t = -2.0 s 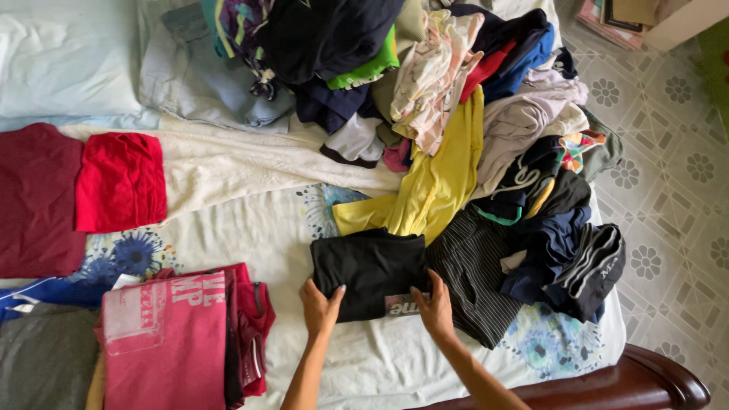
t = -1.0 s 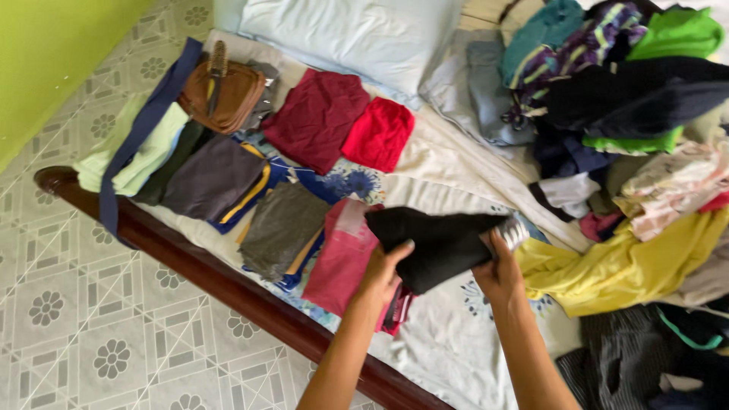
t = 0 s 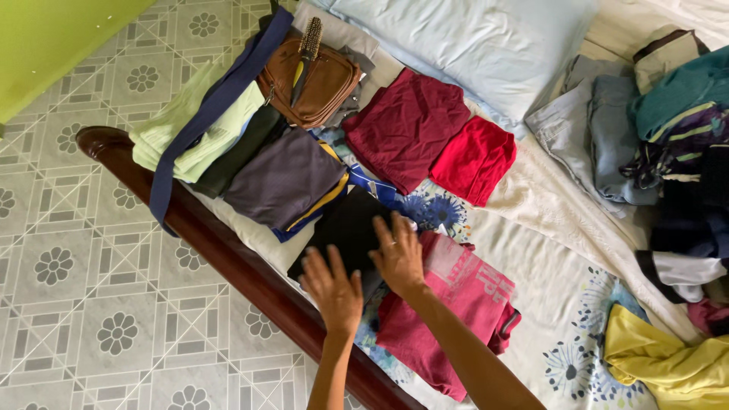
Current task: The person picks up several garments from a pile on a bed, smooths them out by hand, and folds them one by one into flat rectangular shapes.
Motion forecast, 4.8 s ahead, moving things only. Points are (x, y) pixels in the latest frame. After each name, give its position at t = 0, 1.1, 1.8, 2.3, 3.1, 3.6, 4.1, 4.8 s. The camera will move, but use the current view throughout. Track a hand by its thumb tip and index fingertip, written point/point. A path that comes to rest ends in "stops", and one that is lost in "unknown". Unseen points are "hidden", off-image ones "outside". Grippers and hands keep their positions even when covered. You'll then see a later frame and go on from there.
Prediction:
left hand: (351, 272)/(321, 253) (558, 335)/(567, 296) outside outside outside outside outside outside
right hand: (379, 253)/(383, 221) (639, 330)/(657, 313) outside outside outside outside unknown

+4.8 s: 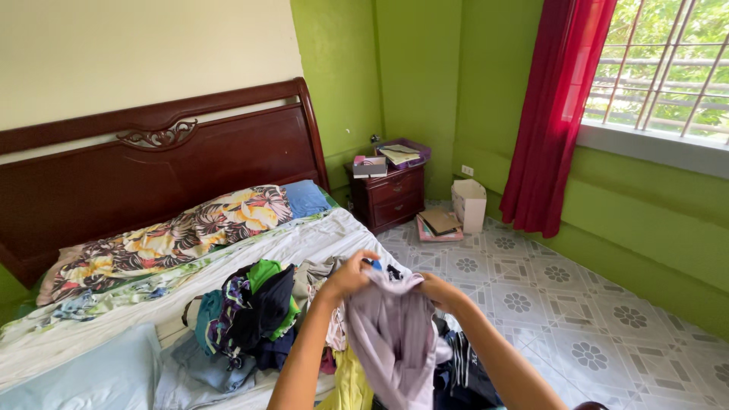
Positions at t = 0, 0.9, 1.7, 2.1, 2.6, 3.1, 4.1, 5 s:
lavender T-shirt: (393, 336) (399, 323) (401, 307) (383, 294) (366, 339) (393, 307) (405, 313) (391, 331)
left hand: (373, 279)/(375, 259) (369, 270)/(376, 268) (370, 293)/(388, 306) (305, 282)/(314, 270) (342, 261)/(337, 260) (376, 337)/(346, 297) (373, 287)/(365, 281) (317, 248)/(342, 246)
right hand: (406, 286)/(403, 278) (415, 308)/(412, 294) (384, 275)/(367, 277) (410, 260)/(401, 254) (369, 300)/(368, 291) (374, 237)/(365, 235) (368, 238)/(370, 240) (367, 254)/(362, 263)

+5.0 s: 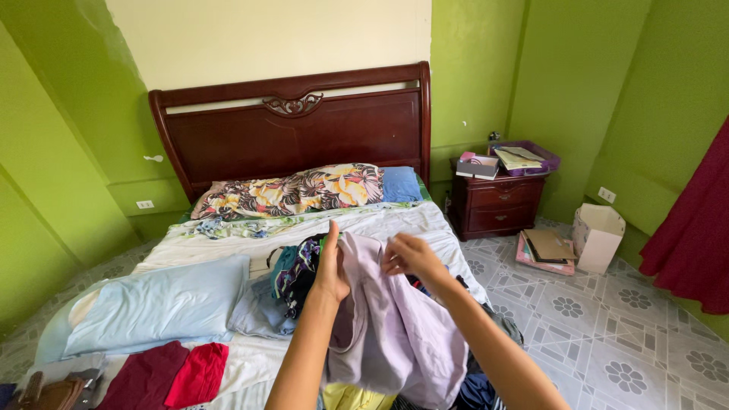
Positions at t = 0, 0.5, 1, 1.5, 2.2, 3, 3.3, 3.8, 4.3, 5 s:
lavender T-shirt: (393, 325) (372, 295) (364, 274) (369, 275) (410, 316) (407, 277) (356, 242) (372, 223) (375, 237) (380, 233)
left hand: (332, 222)/(364, 229) (363, 220)/(368, 219) (338, 198)/(348, 205) (317, 169)/(348, 193) (387, 263)/(384, 226) (286, 227)/(297, 220) (261, 171)/(268, 183) (250, 184)/(254, 181) (271, 160)/(277, 158) (260, 182)/(263, 178)
right hand: (395, 244)/(391, 252) (386, 244)/(373, 239) (424, 228)/(420, 223) (409, 319)/(397, 342) (376, 249)/(376, 246) (505, 164)/(504, 172) (477, 168)/(476, 170) (474, 154)/(477, 144) (487, 143)/(488, 140) (492, 134)/(500, 127)

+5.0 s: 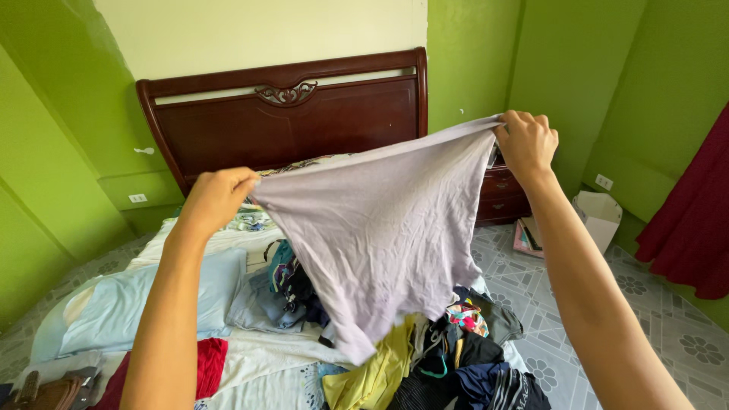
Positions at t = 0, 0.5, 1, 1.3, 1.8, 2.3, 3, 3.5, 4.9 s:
lavender T-shirt: (382, 233) (381, 223) (375, 282) (383, 263) (363, 272) (370, 237) (368, 217) (366, 223) (327, 279)
left hand: (253, 182)/(256, 178) (266, 160)/(267, 158) (257, 195)/(265, 189) (296, 248)/(295, 251) (278, 238)/(253, 230) (272, 207)/(279, 199) (261, 192)/(265, 175) (251, 189)/(251, 179) (223, 249)/(225, 226)
right hand: (498, 127)/(506, 120) (502, 126)/(511, 120) (483, 173)/(483, 168) (437, 230)/(436, 228) (443, 202)/(438, 193) (472, 165)/(467, 161) (474, 146)/(469, 139) (476, 142)/(467, 135) (344, 217)/(343, 207)

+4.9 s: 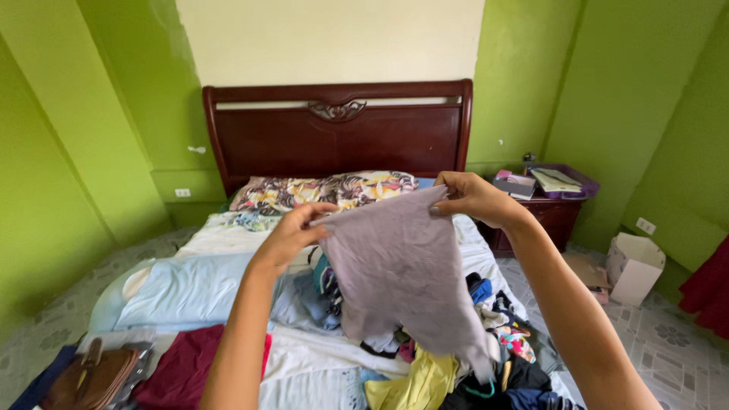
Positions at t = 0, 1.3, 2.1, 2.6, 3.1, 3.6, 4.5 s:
lavender T-shirt: (404, 271) outside outside outside outside outside outside
left hand: (326, 231)/(328, 211) outside outside outside outside outside outside
right hand: (434, 212)/(431, 204) outside outside outside outside outside outside

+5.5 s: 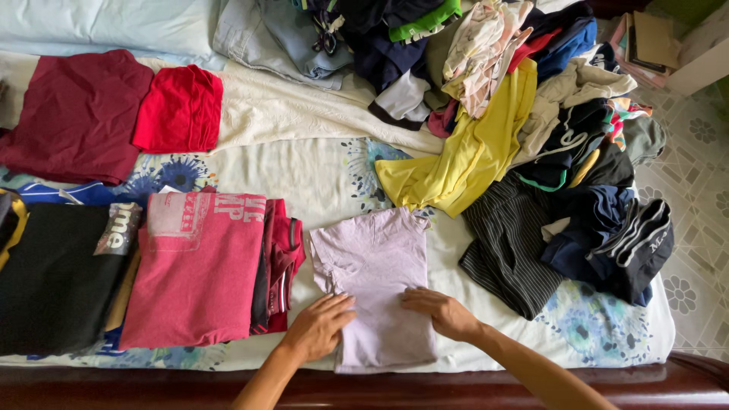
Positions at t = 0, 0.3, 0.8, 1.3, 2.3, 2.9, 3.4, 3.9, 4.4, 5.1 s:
lavender T-shirt: (379, 290) (376, 253) (380, 254) (377, 251) (377, 251) (379, 247) (193, 181) outside outside outside
left hand: (337, 325)/(351, 308) (340, 262)/(332, 264) (343, 265)/(329, 249) (379, 257)/(373, 227) (345, 272)/(341, 276) (337, 255)/(338, 256) (158, 234)/(166, 216) outside outside (5, 272)/outside
right hand: (424, 307)/(404, 297) (422, 260)/(417, 261) (420, 259)/(426, 248) (380, 252)/(383, 225) (405, 281)/(396, 278) (419, 244)/(411, 247) (284, 146)/(280, 149) outside outside (182, 157)/(188, 157)

